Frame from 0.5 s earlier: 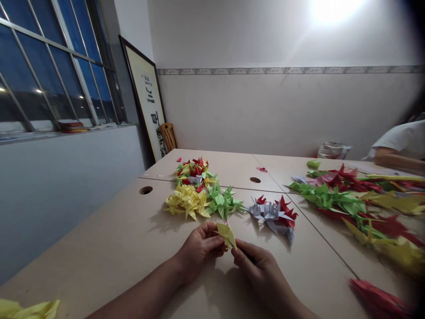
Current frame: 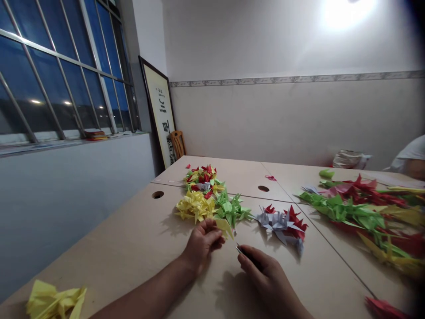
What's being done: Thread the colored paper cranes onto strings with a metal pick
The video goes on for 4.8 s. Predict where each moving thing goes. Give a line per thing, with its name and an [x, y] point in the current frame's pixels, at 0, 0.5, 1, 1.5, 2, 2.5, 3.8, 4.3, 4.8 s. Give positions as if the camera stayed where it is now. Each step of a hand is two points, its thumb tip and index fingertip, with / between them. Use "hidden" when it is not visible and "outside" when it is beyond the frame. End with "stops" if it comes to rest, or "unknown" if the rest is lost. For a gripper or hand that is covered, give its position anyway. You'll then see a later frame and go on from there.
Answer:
metal pick: [240, 250] [239, 252] [242, 251] [237, 257] [240, 260] [239, 262] [238, 249] stops
yellow paper crane: [224, 227] [183, 206] hidden hidden hidden hidden hidden hidden hidden
left hand: [222, 229]/[217, 222] [182, 207]/[178, 201] [184, 210]/[179, 201] [209, 230]/[209, 219] [145, 254]/[160, 249] [70, 299]/[106, 291] [225, 242]/[222, 232] [236, 255]/[235, 234] [235, 249]/[232, 243]
right hand: [239, 253]/[234, 255] [239, 256]/[233, 254] [242, 253]/[237, 248] [237, 264]/[231, 253] [237, 269]/[235, 256] [238, 270]/[236, 257] [240, 255]/[236, 263] [241, 254]/[235, 259] [242, 257]/[236, 264]

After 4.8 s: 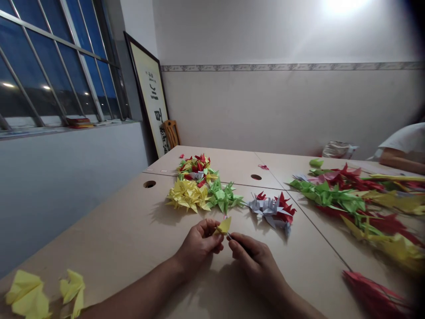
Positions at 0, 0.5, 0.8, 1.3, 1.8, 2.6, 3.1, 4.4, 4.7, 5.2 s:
yellow paper crane: [224, 227] [219, 230] [192, 222] [149, 209] stops
yellow paper crane: [72, 289] [72, 289] [72, 289] [72, 289] [72, 289] [93, 247] [223, 225] [227, 235] [217, 222] [222, 222]
left hand: [226, 235]/[223, 229] [222, 227]/[219, 229] [208, 212]/[197, 199] [224, 256]/[233, 254] [165, 208]/[155, 186] [94, 249]/[107, 246] [227, 224]/[227, 219] [238, 242]/[236, 228] [217, 219]/[216, 218] [220, 220]/[222, 221]
right hand: [232, 242]/[227, 249] [233, 238]/[227, 237] [231, 240]/[226, 240] [230, 239]/[225, 235] [231, 245]/[228, 237] [231, 246]/[226, 244] [236, 235]/[229, 238] [235, 236]/[229, 233] [233, 237]/[226, 233] [230, 241]/[223, 239]

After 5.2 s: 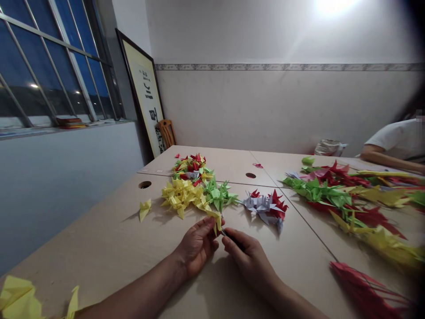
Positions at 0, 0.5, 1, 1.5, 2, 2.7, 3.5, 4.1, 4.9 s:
yellow paper crane: [72, 307] [72, 307] [72, 307] [72, 307] [72, 307] [207, 217] [219, 222] stops
left hand: [214, 218]/[217, 219] [219, 223]/[225, 223] [219, 222]/[223, 222] [189, 194]/[178, 186] [121, 275]/[138, 246] [209, 217]/[208, 210] [220, 224]/[219, 217] [217, 221]/[215, 214] [214, 223]/[212, 213]

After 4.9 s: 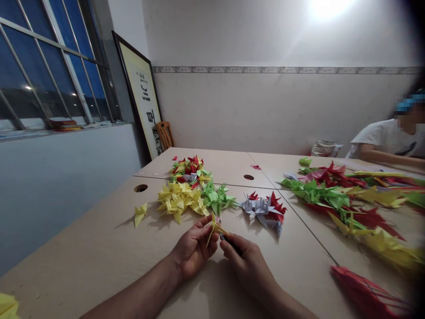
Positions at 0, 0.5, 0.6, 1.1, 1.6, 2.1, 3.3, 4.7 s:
metal pick: [224, 237] [221, 237] [221, 237] [222, 241] [220, 246] [218, 246] [222, 237] [219, 246]
yellow paper crane: [214, 228] [212, 223] [197, 206] hidden hidden hidden hidden hidden
yellow paper crane: [7, 306] [7, 306] [7, 306] [7, 306] [7, 306] [5, 275] [215, 232] [215, 237]
left hand: [212, 228]/[210, 217] [207, 221]/[204, 211] [196, 209]/[191, 198] [165, 192]/[158, 178] outside/[17, 281] outside/[8, 252] [215, 234]/[214, 227] [212, 244]/[213, 244]
right hand: [222, 241]/[217, 245] [221, 242]/[216, 246] [221, 242]/[216, 247] [220, 245]/[216, 247] [219, 257]/[219, 245] [220, 253]/[216, 246] [224, 242]/[216, 241] [220, 252]/[213, 252]

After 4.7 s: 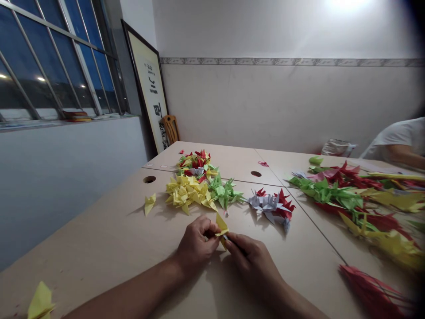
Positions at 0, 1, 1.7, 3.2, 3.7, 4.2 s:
metal pick: [227, 237] [229, 235] [227, 240] [228, 232] [230, 228] [232, 228]
yellow paper crane: [41, 302] [41, 302] [113, 275] [225, 227] [210, 208] [207, 212]
left hand: [219, 235]/[221, 235] [120, 248]/[131, 235] [126, 270]/[128, 269] [229, 232]/[232, 224] [209, 218]/[215, 202] [147, 204]/[141, 189]
right hand: [228, 243]/[220, 243] [228, 241]/[224, 238] [227, 245]/[221, 240] [229, 237]/[223, 242] [229, 230]/[225, 231] [231, 234]/[226, 234]

